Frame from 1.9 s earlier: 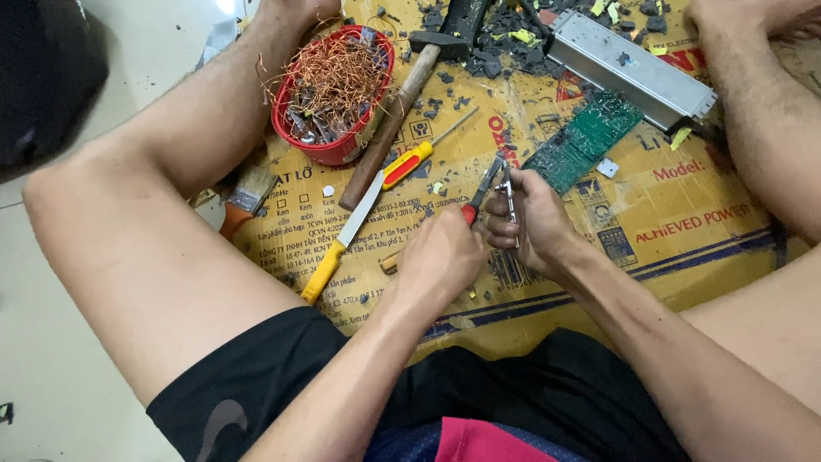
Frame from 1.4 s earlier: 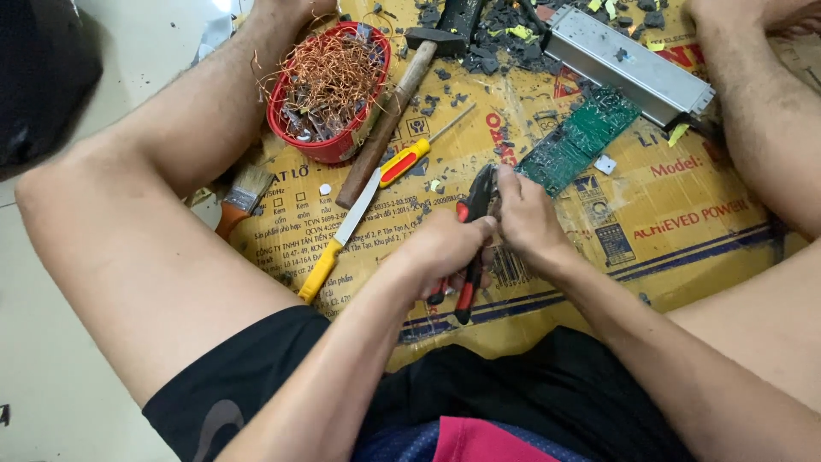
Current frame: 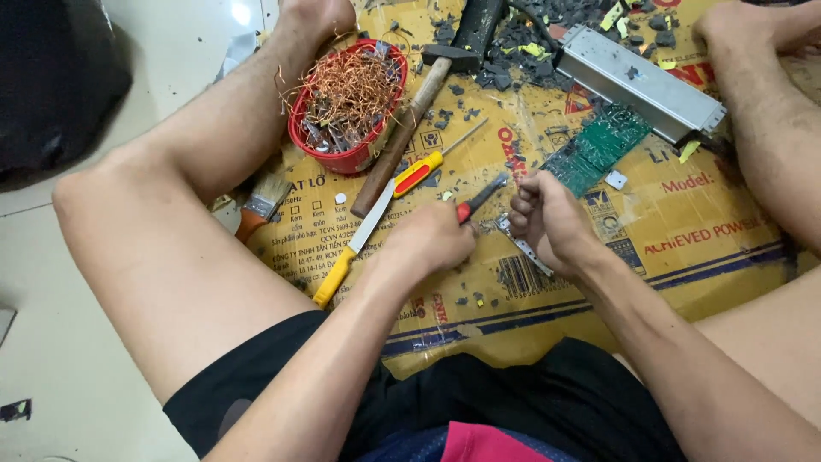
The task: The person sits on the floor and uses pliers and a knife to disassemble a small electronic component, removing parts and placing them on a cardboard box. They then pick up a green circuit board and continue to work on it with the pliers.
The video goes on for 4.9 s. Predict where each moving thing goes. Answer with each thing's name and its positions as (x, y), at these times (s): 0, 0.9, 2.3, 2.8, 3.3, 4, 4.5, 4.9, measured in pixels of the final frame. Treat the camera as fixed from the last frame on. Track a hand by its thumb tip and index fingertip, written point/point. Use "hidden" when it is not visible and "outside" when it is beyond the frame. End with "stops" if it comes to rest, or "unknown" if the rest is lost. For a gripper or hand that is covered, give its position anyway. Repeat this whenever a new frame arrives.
red and black pliers: (467, 209) hidden (433, 218) stops
small aluminium heat sink strip: (525, 248) hidden (508, 225) (510, 222) (518, 227) (515, 226) (510, 221) (510, 220)
brown-handled screwdriver: (402, 266) (402, 266) (472, 249) (481, 242) hidden hidden hidden hidden
left hand: (466, 231)/(454, 240) (490, 211)/(483, 201) (471, 257)/(482, 253) (477, 252)/(490, 247) (505, 240)/(495, 238) (494, 236)/(498, 233) (484, 249)/(493, 235) (483, 247)/(494, 241)
right hand: (523, 178)/(528, 193) (487, 203)/(478, 216) (499, 227)/(504, 217) (499, 228)/(503, 217) (508, 231)/(506, 219) (502, 234)/(506, 220) stops

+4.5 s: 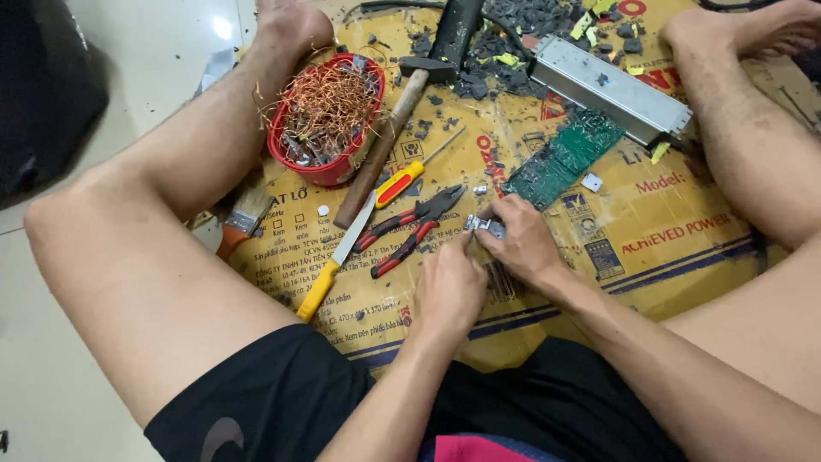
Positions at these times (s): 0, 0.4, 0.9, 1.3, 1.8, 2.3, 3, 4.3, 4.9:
right hand: (480, 236)/(484, 222) (479, 236)/(482, 221) (481, 236)/(485, 222) (484, 234)/(487, 221) (480, 236)/(484, 221) (483, 238)/(492, 220) (482, 244)/(485, 227) (490, 240)/(492, 222) (503, 237)/(510, 231)

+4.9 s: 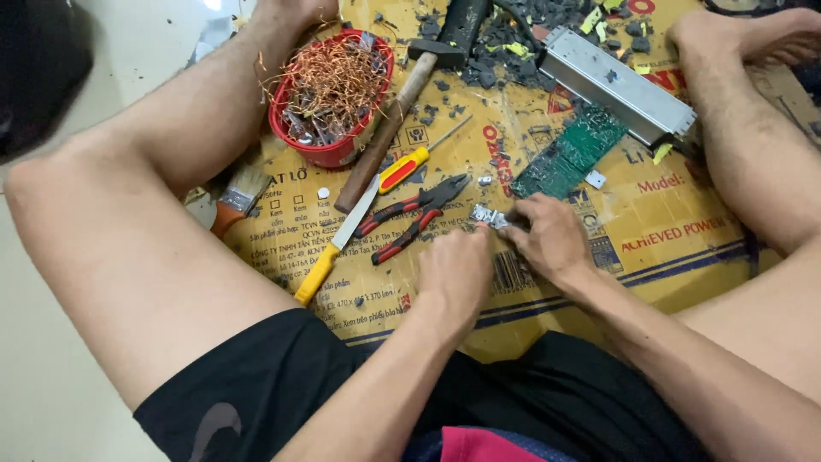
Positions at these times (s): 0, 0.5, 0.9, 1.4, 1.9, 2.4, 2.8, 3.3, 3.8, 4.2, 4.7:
yellow-handled knife: (336, 244) (336, 244) (336, 244) (336, 244) (336, 244) (336, 244) (329, 250) (426, 205) (436, 257) (439, 241) (430, 264)
brown-handled screwdriver: hidden hidden hidden hidden hidden (461, 229) (418, 240) hidden hidden hidden hidden
left hand: (476, 243)/(482, 239) (471, 235)/(484, 225) (473, 235)/(484, 224) (479, 247)/(482, 235) (465, 253)/(476, 228) (461, 248)/(465, 231) (401, 213)/(391, 201) (454, 201)/(440, 181) (473, 200)/(480, 202) (466, 219)/(459, 204) (468, 217)/(467, 208)
right hand: (505, 228)/(512, 223) (505, 223)/(511, 218) (504, 228)/(509, 222) (507, 230)/(513, 220) (502, 231)/(507, 218) (500, 231)/(509, 220) (482, 215)/(503, 201) (487, 201)/(497, 198) (495, 190)/(485, 196) (490, 202)/(476, 212) (493, 214)/(478, 220)

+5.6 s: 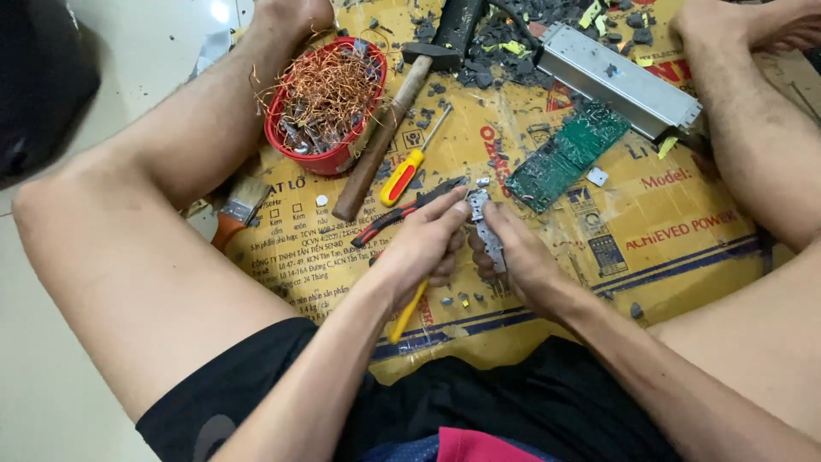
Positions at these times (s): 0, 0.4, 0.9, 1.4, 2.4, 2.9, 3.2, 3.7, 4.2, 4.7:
yellow-handled knife: (430, 269) (435, 271) (430, 273) (427, 262) (421, 266) (424, 270) (432, 261) (425, 251) (415, 267) (414, 261)
left hand: (462, 205)/(463, 187) (469, 199)/(464, 182) (464, 202)/(466, 187) (474, 212)/(469, 186) (459, 215)/(463, 197) (448, 202)/(451, 193) (446, 203)/(468, 207) (456, 224)/(462, 216) (455, 230)/(461, 219) (438, 219)/(442, 209)
right hand: (489, 203)/(468, 219) (485, 201)/(467, 214) (482, 215)/(468, 228) (488, 207)/(466, 221) (480, 206)/(465, 212) (478, 203)/(462, 213) (485, 201)/(480, 221) (485, 211)/(472, 226) (484, 216)/(469, 227) (480, 241)/(467, 246)

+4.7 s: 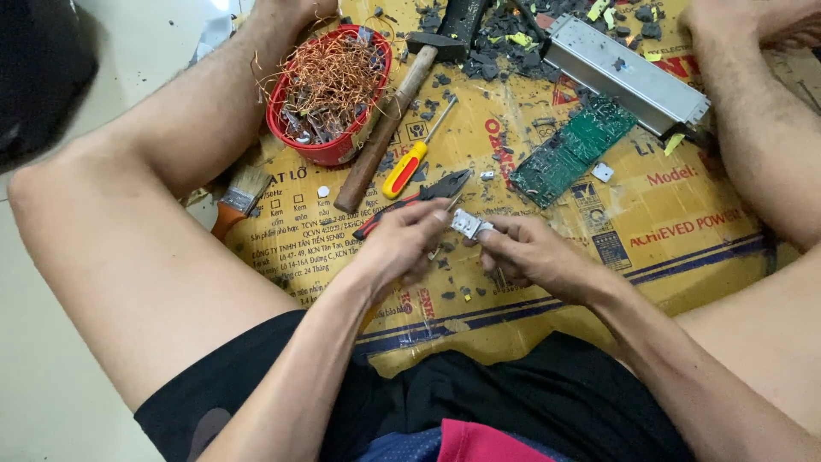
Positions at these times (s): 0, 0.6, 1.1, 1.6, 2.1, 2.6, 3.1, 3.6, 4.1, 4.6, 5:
small aluminium heat sink strip: (477, 228) (474, 216) (474, 221) (477, 210) (475, 211) (476, 217) (476, 219) (470, 218) (476, 217) (474, 221) (471, 225)
left hand: (443, 215)/(447, 205) (465, 221)/(454, 198) (467, 232)/(461, 212) (466, 223)/(459, 202) (466, 222)/(453, 196) (467, 237)/(448, 200) (460, 237)/(446, 208) (431, 200)/(440, 208) (459, 221)/(454, 199) (452, 208)/(446, 192) (443, 208)/(447, 197)
right hand: (484, 237)/(471, 243) (483, 225)/(479, 237) (485, 225)/(486, 246) (493, 217)/(490, 239) (490, 212)/(482, 213) (478, 233)/(472, 215) (477, 235)/(471, 215) (480, 234)/(470, 216) (484, 233)/(474, 212) (484, 236)/(475, 218) (481, 239)/(472, 219)

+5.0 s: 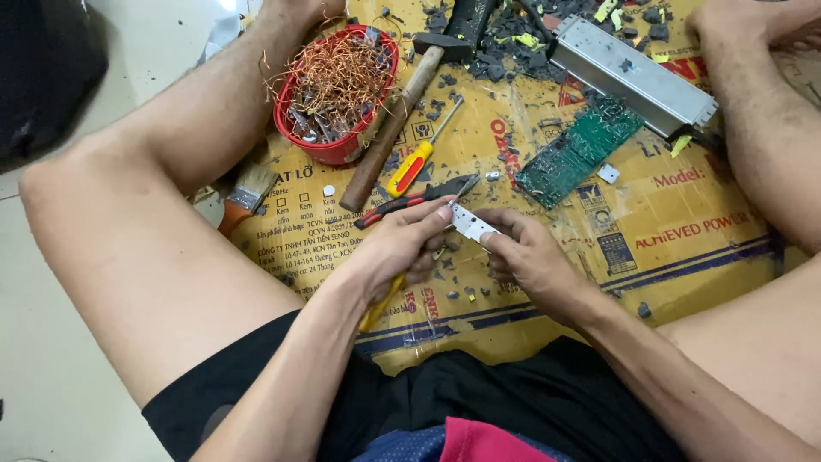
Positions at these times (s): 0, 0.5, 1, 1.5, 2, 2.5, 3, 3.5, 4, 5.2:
small aluminium heat sink strip: (475, 226) (473, 224) (475, 218) (474, 217) (475, 215) (480, 210) (505, 213) (482, 223) (483, 224) (497, 232)
yellow-handled knife: (413, 257) (411, 258) (418, 265) (410, 259) (425, 269) (398, 260) (428, 260) (427, 266) (426, 258) (425, 257)
left hand: (447, 209)/(451, 197) (445, 208)/(448, 194) (464, 227)/(454, 196) (444, 209)/(443, 192) (468, 238)/(455, 210) (427, 197)/(420, 189) (463, 219)/(458, 207) (460, 217)/(465, 206) (463, 225)/(459, 213) (456, 237)/(460, 238)
right hand: (484, 240)/(475, 220) (482, 237)/(473, 217) (486, 234)/(476, 214) (487, 233)/(477, 212) (487, 231)/(477, 212) (496, 223)/(485, 201) (521, 186)/(496, 224) (488, 208)/(476, 214) (496, 215)/(486, 217) (504, 226)/(502, 245)

